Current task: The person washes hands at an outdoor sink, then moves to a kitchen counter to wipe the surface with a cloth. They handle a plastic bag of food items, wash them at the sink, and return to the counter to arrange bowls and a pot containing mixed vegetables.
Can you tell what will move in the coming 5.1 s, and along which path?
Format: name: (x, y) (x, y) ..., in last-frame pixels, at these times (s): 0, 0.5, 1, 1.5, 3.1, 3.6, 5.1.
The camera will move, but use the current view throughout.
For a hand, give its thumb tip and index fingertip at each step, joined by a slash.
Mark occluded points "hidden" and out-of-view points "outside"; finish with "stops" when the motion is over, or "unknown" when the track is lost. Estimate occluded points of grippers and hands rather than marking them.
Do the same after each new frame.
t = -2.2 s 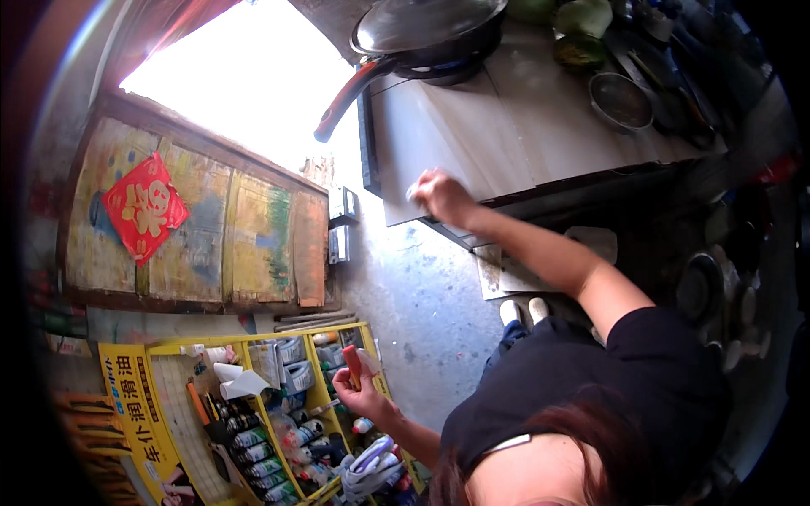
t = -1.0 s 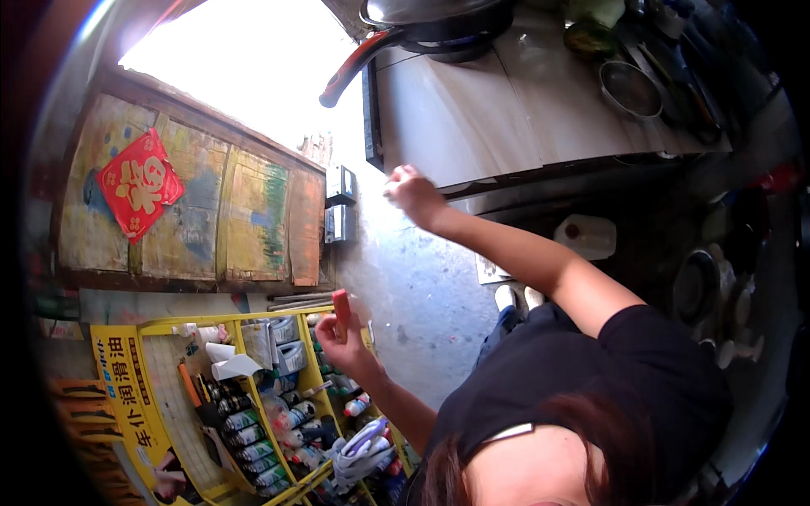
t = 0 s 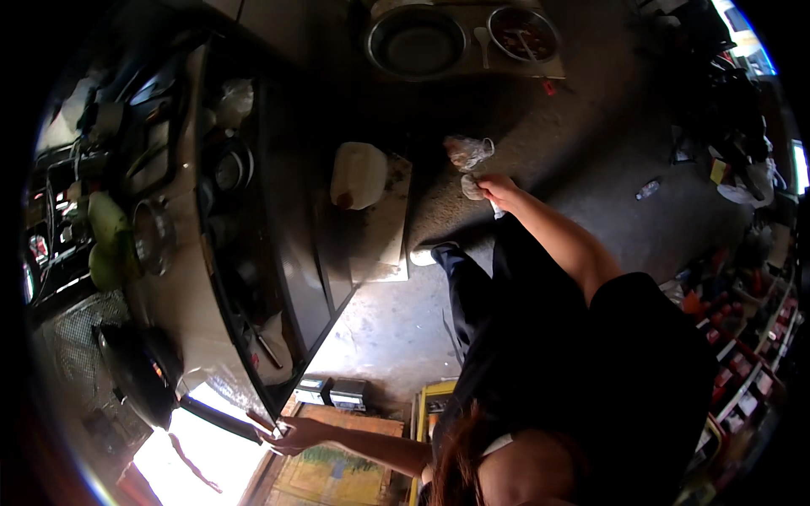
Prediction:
crumpled white wiping tissue: (472, 187) (528, 168) (513, 144) hidden hidden hidden hidden
left hand: (274, 416)/(267, 424) (503, 211)/(495, 204) (494, 160)/(490, 156) (487, 182)/(485, 180) (458, 394)/(458, 392) (370, 427)/(371, 424) (354, 361)/(355, 355)
right hand: (473, 184)/(475, 185) (532, 166)/(527, 163) (517, 143)/(513, 142) (489, 162)/(487, 161) (463, 241)/(468, 244) (305, 373)/(309, 373) (496, 315)/(494, 318)

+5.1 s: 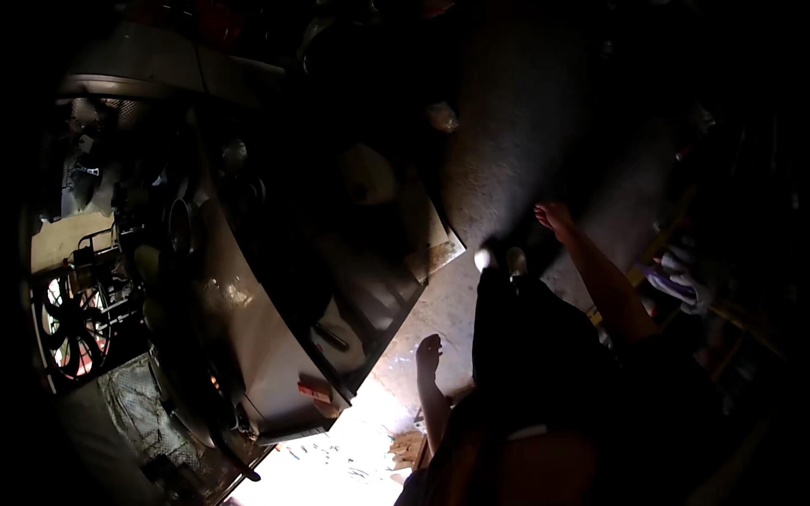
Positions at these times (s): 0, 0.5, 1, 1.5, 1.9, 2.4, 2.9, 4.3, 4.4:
clear plastic bag of eggshells and scraps: (442, 116) (442, 116) (442, 116) (442, 122) (480, 236) (486, 402) (427, 437) (372, 493) (378, 490)
left hand: (437, 340)/(437, 336) (431, 236)/(428, 234) (492, 211)/(490, 214) (514, 169)/(512, 169) (497, 254)/(497, 246) (483, 428)/(483, 422) (410, 493)/(411, 488) outside outside
right hand: (537, 203)/(538, 208) (479, 137)/(480, 139) (440, 118)/(430, 113) (457, 137)/(456, 134) (505, 245)/(490, 247) (501, 404)/(486, 413) (415, 420)/(411, 416) (360, 490)/(364, 496) (366, 491)/(369, 494)

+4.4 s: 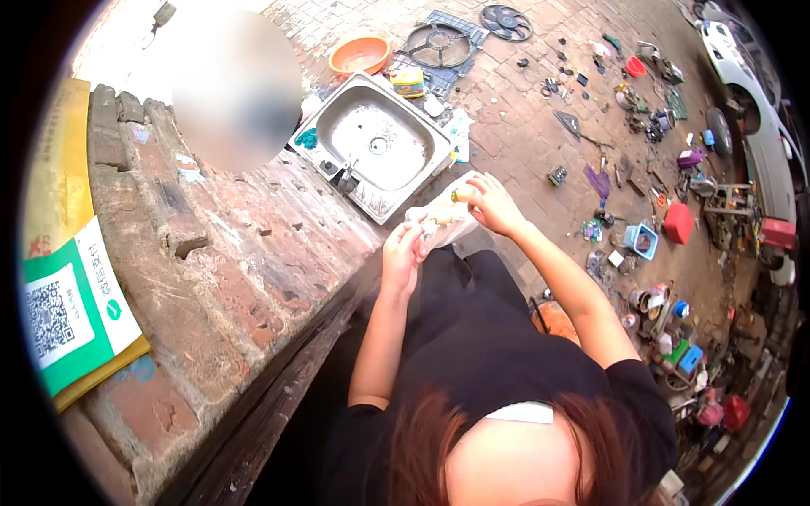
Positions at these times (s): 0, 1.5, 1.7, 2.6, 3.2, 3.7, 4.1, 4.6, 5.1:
clear plastic bag of eggshells and scraps: (447, 213) (403, 204) (403, 204) (406, 207) (407, 207) (408, 208) (408, 207) (407, 206) (401, 203)
round metal sink strainer: (378, 145) (378, 145) (378, 145) (378, 145) (378, 145) (377, 145) (377, 150) (383, 166) (384, 162)
left hand: (418, 221)/(420, 225) (380, 227)/(385, 226) (381, 227)/(386, 226) (388, 230)/(393, 229) (389, 232)/(393, 231) (389, 235)/(393, 235) (390, 236)/(393, 236) (392, 236)/(394, 235) (388, 228)/(389, 228)
right hand: (479, 204)/(470, 193) (385, 148)/(388, 144) (387, 133)/(388, 128) (390, 143)/(385, 139) (385, 145)/(383, 143) (384, 145)/(385, 144) (386, 155)/(385, 153) (396, 159)/(396, 159) (393, 155)/(394, 156)

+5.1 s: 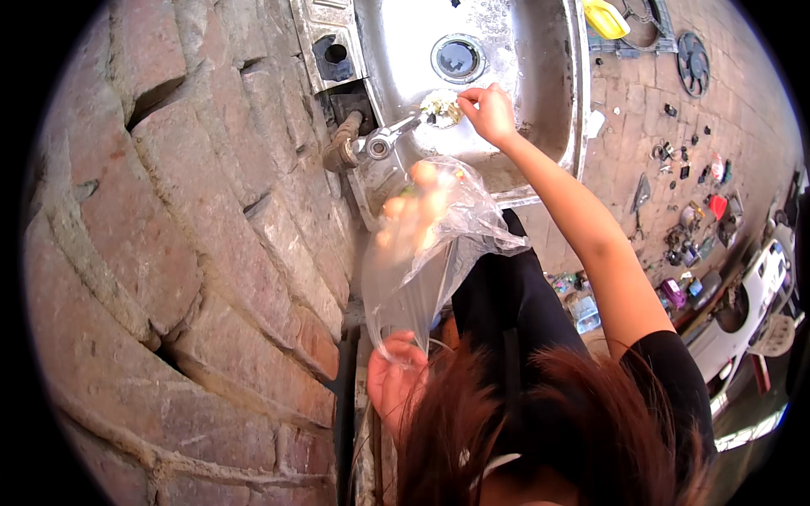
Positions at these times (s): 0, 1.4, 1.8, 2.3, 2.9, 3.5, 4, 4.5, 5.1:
clear plastic bag of eggshells and scraps: (424, 234) (420, 259) (419, 228) (419, 222) (412, 218) (411, 224) (413, 225) (400, 227) (412, 227)
round metal sink strainer: (442, 109) (477, 106) (454, 58) (458, 59) (454, 59) (456, 58) (441, 56) (456, 58) (456, 58)
left hand: (390, 350)/(386, 321) (397, 335)/(369, 301) (407, 323)/(376, 290) (400, 316)/(369, 284) (398, 320)/(377, 290) (401, 322)/(376, 288) (406, 318)/(379, 285) (398, 323)/(364, 286) (396, 333)/(361, 297)
right hand: (462, 102)/(463, 102) (495, 110)/(495, 117) (470, 74)/(472, 86) (469, 63)/(461, 70) (455, 53)/(458, 53) (469, 53)/(472, 56) (444, 47)/(451, 54) (451, 279)/(454, 271) (462, 85)/(456, 59)

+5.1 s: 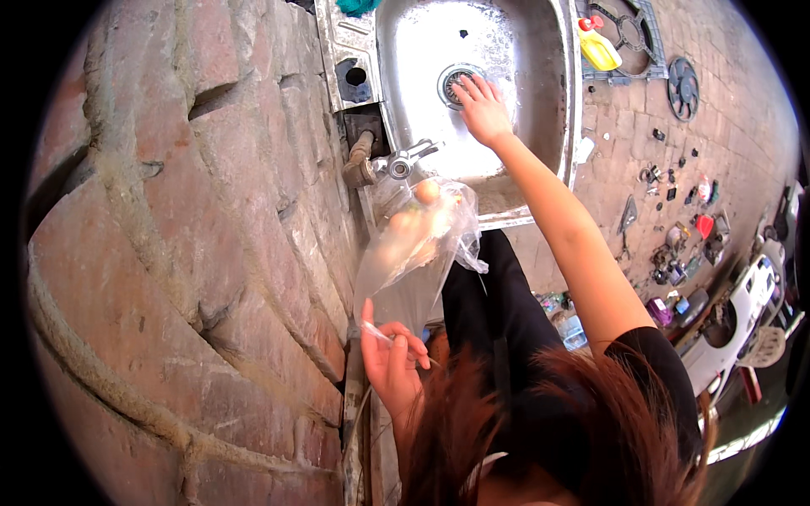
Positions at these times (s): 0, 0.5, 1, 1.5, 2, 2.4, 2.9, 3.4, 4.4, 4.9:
clear plastic bag of eggshells and scraps: (418, 240) (415, 241) (416, 247) (423, 291) (419, 331) (419, 312) (419, 311) (417, 308) (426, 310) (429, 311)
chrome faucet handle: (416, 151) (416, 151) (416, 151) (416, 151) (416, 151) (416, 151) (393, 137) (391, 126) stops
left hand: (402, 335)/(368, 304) (401, 335)/(369, 306) (403, 346)/(371, 314) (417, 405)/(375, 367) (395, 412)/(365, 386) (397, 407)/(370, 383) (399, 404)/(377, 379) (400, 405)/(378, 381) (411, 404)/(396, 376) (413, 403)/(397, 376)
right hand: (462, 111)/(458, 87) (450, 91)/(450, 68) (459, 91)/(439, 96) (454, 74)/(434, 78) (423, 99)/(415, 106) (424, 103)/(422, 113) (410, 72)/(388, 133) (423, 100)/(422, 112) (414, 116)/(415, 113) (420, 114)/(419, 112)

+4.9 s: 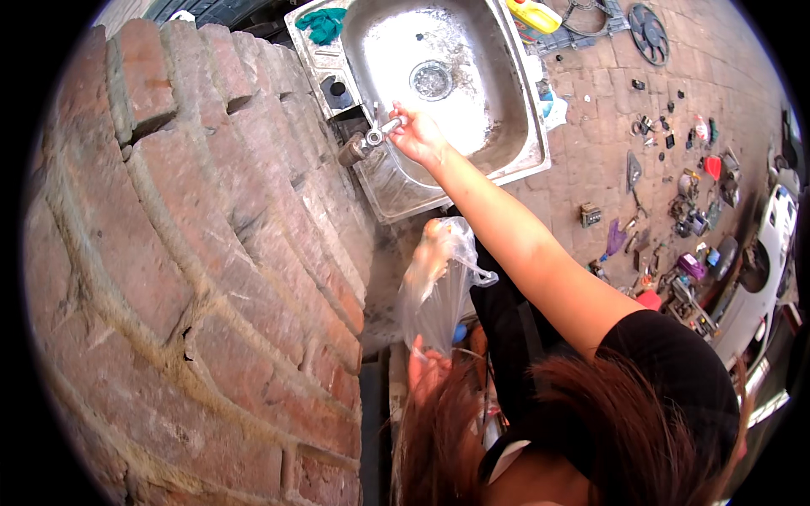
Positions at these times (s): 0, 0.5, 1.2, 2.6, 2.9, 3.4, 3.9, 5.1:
clear plastic bag of eggshells and scraps: (437, 271) (433, 272) (445, 322) (321, 437) (278, 439) (251, 433) (275, 437) (311, 434)
left hand: (434, 361)/(417, 339) (436, 359)/(420, 339) (441, 363)/(435, 343) (326, 446)/(323, 439) (289, 449)/(287, 443) (256, 437)/(255, 434) (285, 441)/(284, 441) (306, 435)/(306, 431)
right hand: (397, 108)/(396, 106) (398, 105)/(398, 105) (388, 80)/(374, 90) (275, 298)/(280, 300) (201, 347)/(208, 352) (170, 334)/(174, 336) (196, 395)/(196, 397) (260, 446)/(258, 444)

